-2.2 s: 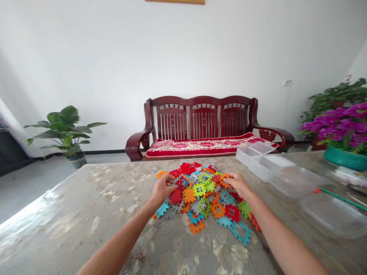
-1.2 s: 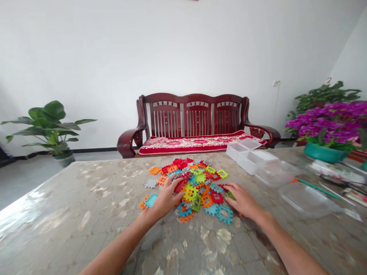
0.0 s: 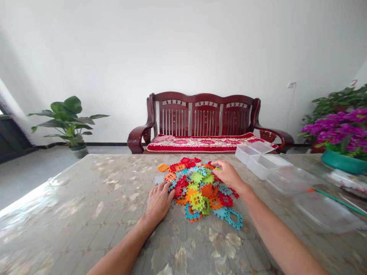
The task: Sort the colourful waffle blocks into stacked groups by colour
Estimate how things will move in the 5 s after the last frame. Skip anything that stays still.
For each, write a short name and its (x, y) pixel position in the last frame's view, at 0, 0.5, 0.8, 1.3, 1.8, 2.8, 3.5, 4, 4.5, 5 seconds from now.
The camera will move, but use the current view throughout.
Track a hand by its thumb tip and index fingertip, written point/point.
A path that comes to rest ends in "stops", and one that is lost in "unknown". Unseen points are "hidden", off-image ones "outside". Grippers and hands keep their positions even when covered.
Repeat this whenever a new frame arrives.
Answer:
left hand: (173, 190)/(172, 184) (175, 191)/(173, 184) (172, 188)/(172, 183) (170, 177)/(169, 168) (163, 204)/(169, 186) (163, 183)/(161, 173) (164, 182)/(161, 174) (164, 184)/(162, 176) (162, 181)/(161, 174) (186, 158)/(185, 157)

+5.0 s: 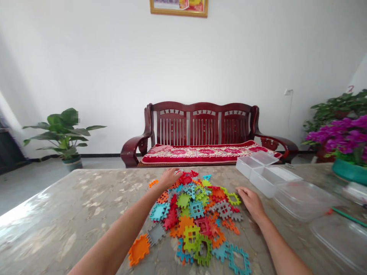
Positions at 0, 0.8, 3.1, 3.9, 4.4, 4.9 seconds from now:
left hand: (181, 172)/(180, 171) (187, 176)/(184, 174) (205, 177)/(202, 171) (190, 178)/(186, 179) (170, 194)/(172, 190) (138, 198)/(138, 195)
right hand: (239, 190)/(234, 190) (238, 189)/(234, 190) (238, 188)/(235, 190) (235, 190)/(232, 190) (234, 193)/(231, 197) (239, 192)/(237, 184)

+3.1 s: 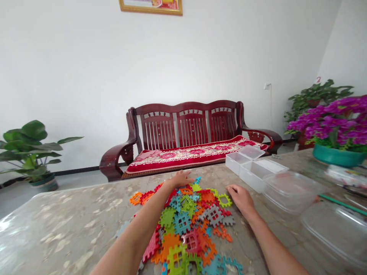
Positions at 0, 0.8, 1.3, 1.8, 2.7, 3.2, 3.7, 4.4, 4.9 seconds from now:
clear plastic box with hinged lid: (261, 175) (261, 175) (261, 175) (261, 175) (268, 171) stops
left hand: (194, 181)/(191, 174) (177, 184)/(174, 186) (153, 208)/(157, 202) (115, 218)/(117, 214) (119, 220)/(118, 214) (118, 222)/(118, 215) (118, 222)/(119, 216) (120, 219)/(120, 215) (122, 219)/(122, 216)
right hand: (228, 187)/(225, 190) (225, 190)/(222, 190) (224, 194)/(221, 199) (229, 192)/(227, 183) (251, 177)/(246, 175) (217, 167)/(217, 161) (228, 163)/(229, 158) (252, 178)/(246, 178) (237, 186)/(232, 182)

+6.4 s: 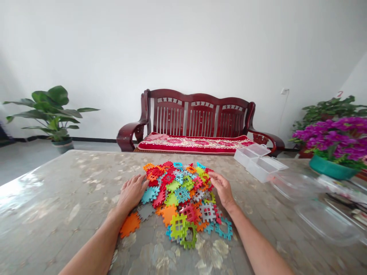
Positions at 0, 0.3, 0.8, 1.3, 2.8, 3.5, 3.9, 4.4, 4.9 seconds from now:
right hand: (211, 179)/(208, 175) (212, 181)/(210, 176) (211, 187)/(205, 179) (206, 173)/(203, 163) (196, 168)/(198, 167) (193, 171)/(188, 170) (200, 182)/(200, 175) (202, 182)/(199, 177) (200, 183)/(195, 174)

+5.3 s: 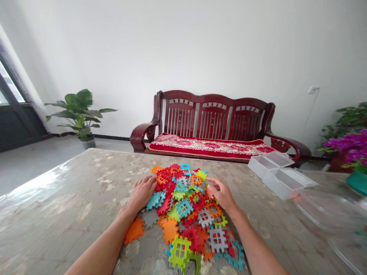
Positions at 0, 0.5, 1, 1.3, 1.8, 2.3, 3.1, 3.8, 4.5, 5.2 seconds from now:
lime green open-frame waffle block: hidden hidden hidden hidden (219, 198) (229, 189) (232, 186) (238, 175) stops
lime green solid waffle block: hidden hidden hidden (198, 177) (198, 177) (198, 177) (198, 177) (198, 177) (199, 176) (227, 181)
left hand: (155, 182)/(157, 178) (155, 183)/(157, 179) (155, 183)/(157, 179) (154, 181)/(156, 176) (157, 177)/(157, 175) (147, 180)/(150, 177) (152, 180)/(153, 179) stops
right hand: (209, 186)/(206, 180) (206, 189)/(205, 177) (200, 193)/(193, 180) (216, 191)/(213, 181) (223, 203)/(215, 190) (228, 193)/(227, 182) (232, 189)/(231, 182) (237, 177)/(236, 172) (203, 186)/(201, 175) (227, 180)/(223, 177)

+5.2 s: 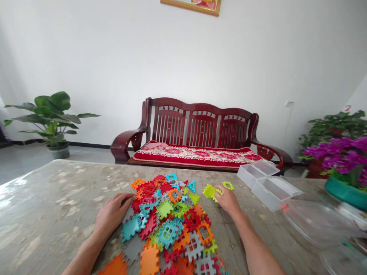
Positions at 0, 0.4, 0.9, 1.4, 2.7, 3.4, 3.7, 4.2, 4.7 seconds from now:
lime green solid waffle block: (217, 193) (215, 200) (214, 187) (206, 191) (230, 183) (228, 184) stops
left hand: (131, 199)/(134, 197) (131, 199)/(134, 197) (131, 199)/(134, 197) (130, 199)/(134, 197) (130, 200)/(133, 197) (130, 199)/(133, 196) (130, 199)/(133, 196) (130, 199)/(133, 196) (128, 196)/(125, 188)
right hand: (217, 193)/(213, 189) (215, 195)/(216, 196) (216, 192)/(218, 198) (210, 196)/(211, 201) (230, 185)/(234, 180) (225, 186)/(227, 180) (209, 201)/(209, 190) (214, 190)/(214, 185) (215, 191)/(215, 182)

